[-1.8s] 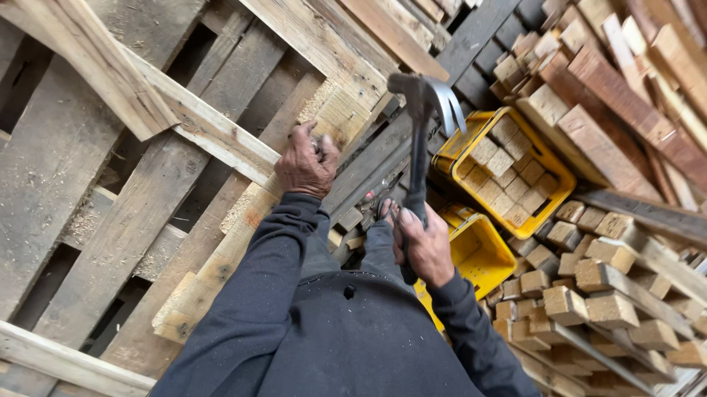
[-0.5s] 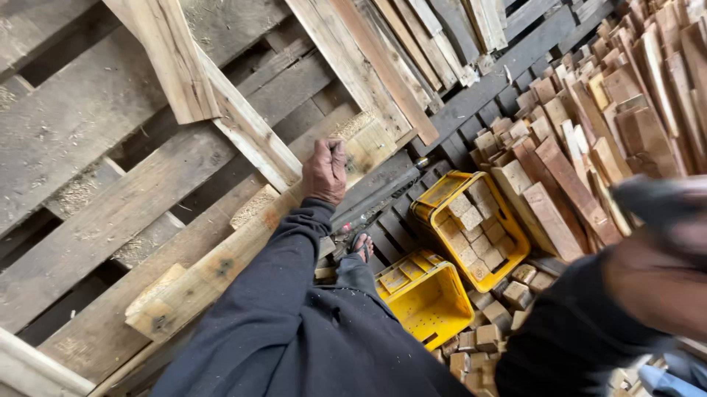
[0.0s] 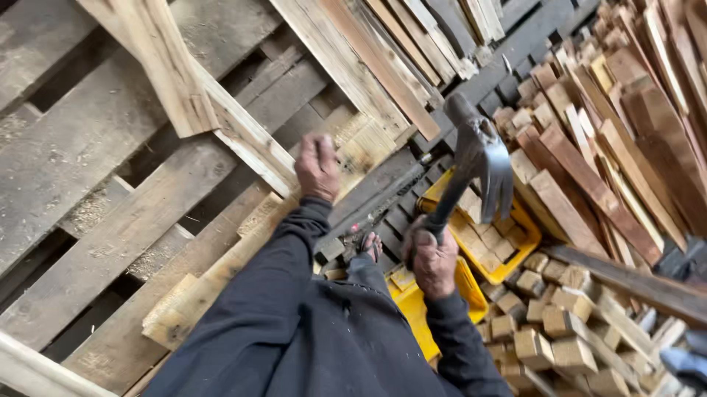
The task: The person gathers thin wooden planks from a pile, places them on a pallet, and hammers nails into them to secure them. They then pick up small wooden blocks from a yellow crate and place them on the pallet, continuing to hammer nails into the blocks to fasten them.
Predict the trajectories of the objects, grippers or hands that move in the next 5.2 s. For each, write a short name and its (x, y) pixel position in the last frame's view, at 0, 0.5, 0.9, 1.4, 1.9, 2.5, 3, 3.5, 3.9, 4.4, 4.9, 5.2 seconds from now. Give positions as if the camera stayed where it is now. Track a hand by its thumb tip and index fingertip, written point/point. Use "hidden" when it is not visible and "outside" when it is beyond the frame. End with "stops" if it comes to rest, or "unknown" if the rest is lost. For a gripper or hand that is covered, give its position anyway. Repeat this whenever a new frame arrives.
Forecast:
claw hammer with black grip: (458, 185) (405, 199) (385, 207) (391, 206) (396, 206) (436, 206) (602, 263) (662, 252) (669, 199) (438, 172) (401, 193) (371, 202)
bunch of metal nails: (331, 153) (326, 157) (334, 164) (342, 166) (349, 138) (351, 144) (323, 128) (317, 125) (312, 114) hidden hidden hidden
left hand: (329, 129)/(333, 133) (320, 135)/(326, 131) (336, 149)/(335, 149) (343, 146)/(346, 151) (354, 140)/(355, 137) (364, 142)/(364, 133) (328, 118)/(330, 107) (320, 111)/(323, 110) (310, 109)/(313, 104) (305, 98)/(307, 95) (257, 127)/(268, 116) (226, 268)/(239, 267)
right hand: (425, 231)/(419, 234) (388, 235)/(384, 243) (378, 243)/(373, 253) (384, 237)/(380, 249) (389, 250)/(384, 251) (409, 256)/(399, 251) (508, 284)/(473, 237) (627, 276)/(575, 234) (575, 221)/(550, 217) (422, 229)/(418, 228) (403, 239)/(403, 248) (379, 236)/(385, 244)

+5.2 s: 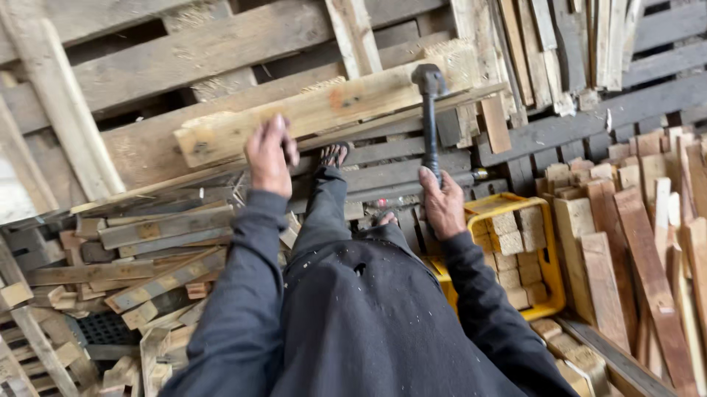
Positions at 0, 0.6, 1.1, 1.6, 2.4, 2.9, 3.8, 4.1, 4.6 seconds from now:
claw hammer with black grip: (431, 132) (361, 102) (411, 165) (374, 193) (328, 207) (344, 222) (370, 163) stops
bunch of metal nails: hidden hidden hidden hidden hidden hidden (311, 140) (313, 136) (339, 96)
left hand: (276, 112)/(285, 122) (314, 146)/(292, 93) (326, 151)/(304, 112) (329, 146)/(312, 111) (304, 96)/(306, 105) (301, 94)/(303, 101) (317, 115)/(323, 122) (322, 109)/(322, 123) (354, 95)/(353, 90)
right hand: (422, 169)/(422, 185) (357, 145)/(357, 148) (390, 201)/(385, 205) (354, 235)/(356, 232) (340, 255)/(351, 241) (344, 266)/(357, 257) (352, 200)/(354, 206) (356, 199)/(359, 207) (357, 202)/(358, 202)

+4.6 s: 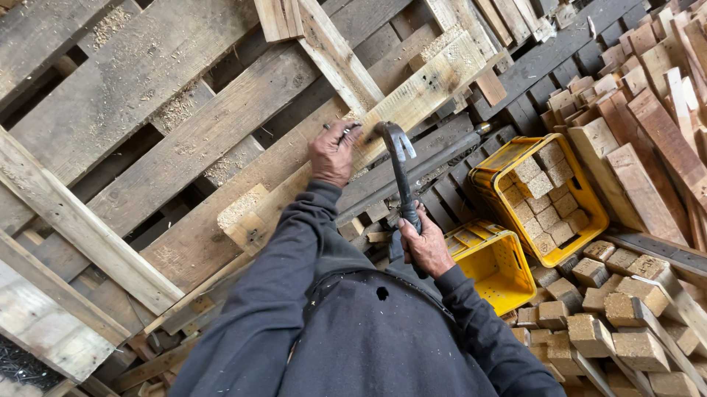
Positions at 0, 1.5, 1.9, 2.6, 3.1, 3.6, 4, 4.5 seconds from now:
claw hammer with black grip: (401, 180) (610, 255) outside (414, 166) (412, 157) (404, 188) (430, 205) (422, 175)
bunch of metal nails: (347, 132) (327, 120) (323, 118) (317, 112) (307, 140) (338, 153) (343, 154) (313, 154)
left hand: (361, 126)/(358, 121) (328, 112)/(331, 110) (330, 111)/(326, 105) (317, 102)/(313, 96) (322, 120)/(324, 131) (352, 148)/(349, 142) (356, 149)/(352, 143) (334, 142)/(319, 132)
right hand: (399, 221)/(398, 218) (465, 241)/(454, 222) (640, 211)/(614, 197) (419, 201)/(426, 211) (407, 192)/(412, 200) (403, 226)/(406, 232) (411, 246)/(414, 239) (414, 221)/(412, 227)

